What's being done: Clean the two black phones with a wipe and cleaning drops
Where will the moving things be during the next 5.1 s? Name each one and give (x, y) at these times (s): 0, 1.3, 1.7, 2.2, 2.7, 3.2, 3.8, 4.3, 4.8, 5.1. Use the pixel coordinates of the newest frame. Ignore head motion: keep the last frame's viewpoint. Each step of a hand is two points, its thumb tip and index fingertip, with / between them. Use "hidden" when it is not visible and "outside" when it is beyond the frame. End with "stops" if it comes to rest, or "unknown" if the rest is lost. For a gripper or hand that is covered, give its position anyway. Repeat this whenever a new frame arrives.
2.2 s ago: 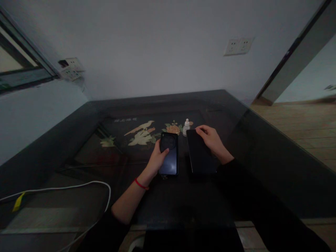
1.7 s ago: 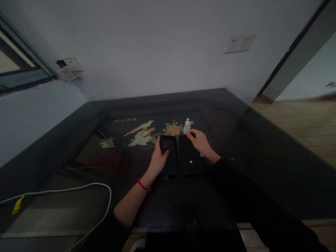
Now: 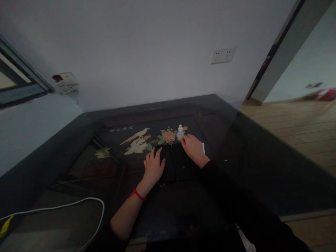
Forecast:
white dropper cap: (180, 127) (180, 127) (180, 128) (179, 125) (203, 138) (201, 131) (183, 118) (180, 128) stops
left hand: (163, 159)/(161, 149) (182, 136)/(180, 133) (182, 136)/(180, 133) (181, 137)/(179, 134) (182, 137)/(179, 135) (182, 137)/(179, 135) (182, 137)/(179, 136) (182, 138)/(179, 135) (182, 138)/(179, 135) (179, 139)/(177, 132)
right hand: (183, 139)/(183, 140) (178, 129)/(176, 126) (178, 128)/(177, 128) (178, 123)/(178, 123) (203, 135)/(202, 137) (200, 128)/(199, 129) (182, 116)/(182, 117) (179, 128)/(177, 128) (178, 123)/(186, 130) (201, 140)/(202, 141)

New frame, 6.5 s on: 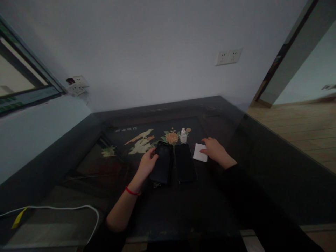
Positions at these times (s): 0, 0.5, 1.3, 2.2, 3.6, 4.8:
black phone case with round camera cutout: (161, 163) (174, 167) (180, 171) (176, 172) (174, 168) (174, 168)
white folded wipe: (201, 153) (207, 146) (185, 150) (183, 153) (178, 173) (177, 170)
left hand: (157, 155)/(159, 148) (169, 159)/(171, 152) (175, 164)/(187, 164) (169, 156)/(180, 154) (166, 157)/(177, 153) (166, 156)/(178, 157)
right hand: (201, 149)/(201, 143) (207, 144)/(205, 143) (189, 157)/(179, 146) (187, 159)/(177, 148) (182, 177)/(175, 174) (185, 169)/(172, 166)

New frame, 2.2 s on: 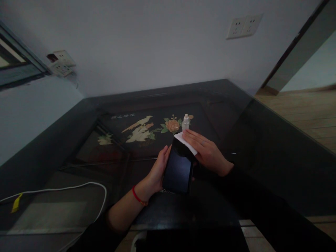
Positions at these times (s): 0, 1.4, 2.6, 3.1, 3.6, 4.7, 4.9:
black phone case with round camera cutout: (179, 163) (176, 159) (176, 158) (176, 158) (179, 165) (177, 155) (178, 158)
white folded wipe: (186, 142) (180, 163) (179, 160) (180, 158) (185, 144) (172, 179) (178, 159)
right hand: (190, 148)/(179, 136) (184, 166)/(177, 164) (188, 159)/(173, 156) (187, 160)/(174, 157) (190, 150)/(178, 140) (180, 180)/(168, 175) (183, 169)/(172, 163)

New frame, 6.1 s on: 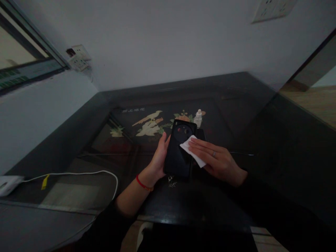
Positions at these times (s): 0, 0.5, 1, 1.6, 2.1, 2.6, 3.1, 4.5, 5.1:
black phone case with round camera cutout: (180, 148) (179, 149) (176, 148) (182, 159) (181, 157) (180, 155) (179, 155) (187, 162) (189, 162)
white folded wipe: (193, 151) (192, 154) (192, 156) (203, 137) (200, 139) (199, 140) (199, 140) (205, 135) (191, 150)
left hand: (167, 134)/(182, 131) (167, 134)/(182, 132) (165, 133)/(179, 131) (175, 138)/(190, 139) (174, 137)/(189, 138) (170, 135)/(183, 136) (171, 135)/(183, 136) (179, 141)/(193, 142) (177, 141)/(192, 139)
right hand: (197, 163)/(185, 155) (197, 164)/(187, 156) (196, 164)/(187, 157) (207, 144)/(197, 135) (203, 146)/(194, 139) (203, 147)/(195, 140) (203, 147)/(195, 141) (209, 142)/(199, 132) (194, 154)/(184, 147)

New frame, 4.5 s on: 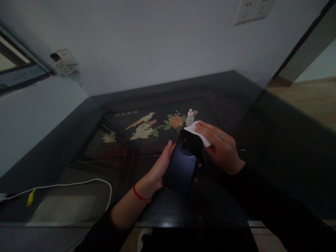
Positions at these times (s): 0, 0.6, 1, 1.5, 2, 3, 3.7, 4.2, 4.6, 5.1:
black phone case with round camera cutout: (183, 162) (184, 162) (179, 153) (176, 149) (171, 149) (180, 155) (177, 157) (173, 151) (185, 164) (183, 160)
white folded wipe: (198, 133) (185, 149) (177, 165) (178, 179) (189, 170) (177, 173) (183, 160) (186, 165) (192, 144) (198, 143)
left hand: (173, 141)/(187, 141) (171, 141)/(186, 138) (163, 139)/(180, 136) (161, 137)/(177, 134) (157, 135)/(179, 135) (168, 140)/(183, 140) (165, 139)/(179, 138) (162, 137)/(177, 135) (178, 147)/(192, 147) (175, 145)/(194, 150)
right hand: (202, 139)/(192, 130) (189, 153)/(178, 146) (183, 169)/(172, 163) (185, 185)/(173, 179) (192, 179)/(184, 175) (184, 176)/(175, 171) (187, 167)/(178, 162) (192, 166)/(183, 162) (197, 148)/(187, 141) (200, 145)/(191, 140)

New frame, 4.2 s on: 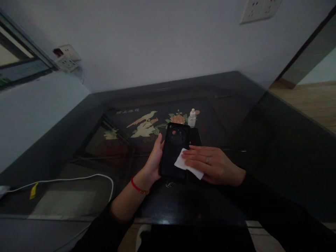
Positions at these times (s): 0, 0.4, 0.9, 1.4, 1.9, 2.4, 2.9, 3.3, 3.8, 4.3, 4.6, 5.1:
black phone case with round camera cutout: (175, 150) (187, 163) (185, 160) (185, 160) (188, 163) (184, 159) (182, 155) (187, 161) (186, 163) stops
white folded wipe: (188, 164) (194, 143) (200, 143) (193, 144) (194, 142) (203, 146) (196, 147) (194, 146) (193, 145) (193, 147) (192, 149) (191, 152)
left hand: (164, 136)/(179, 135) (180, 147)/(194, 147) (177, 145)/(195, 149) (179, 145)/(196, 148) (181, 147)/(195, 150) (177, 145)/(194, 149) (174, 142)/(186, 140) (180, 146)/(193, 148) (180, 145)/(194, 149) (181, 147)/(195, 153) (180, 146)/(193, 151) (179, 145)/(193, 151)
right hand: (194, 166)/(185, 162) (199, 147)/(189, 140) (202, 145)/(193, 140) (199, 148)/(190, 147) (200, 146)/(191, 141) (201, 150)/(193, 145) (198, 149)/(188, 146) (198, 149)/(187, 144) (199, 148)/(187, 143) (197, 149)/(185, 144) (195, 151)/(183, 148) (197, 151)/(184, 147)

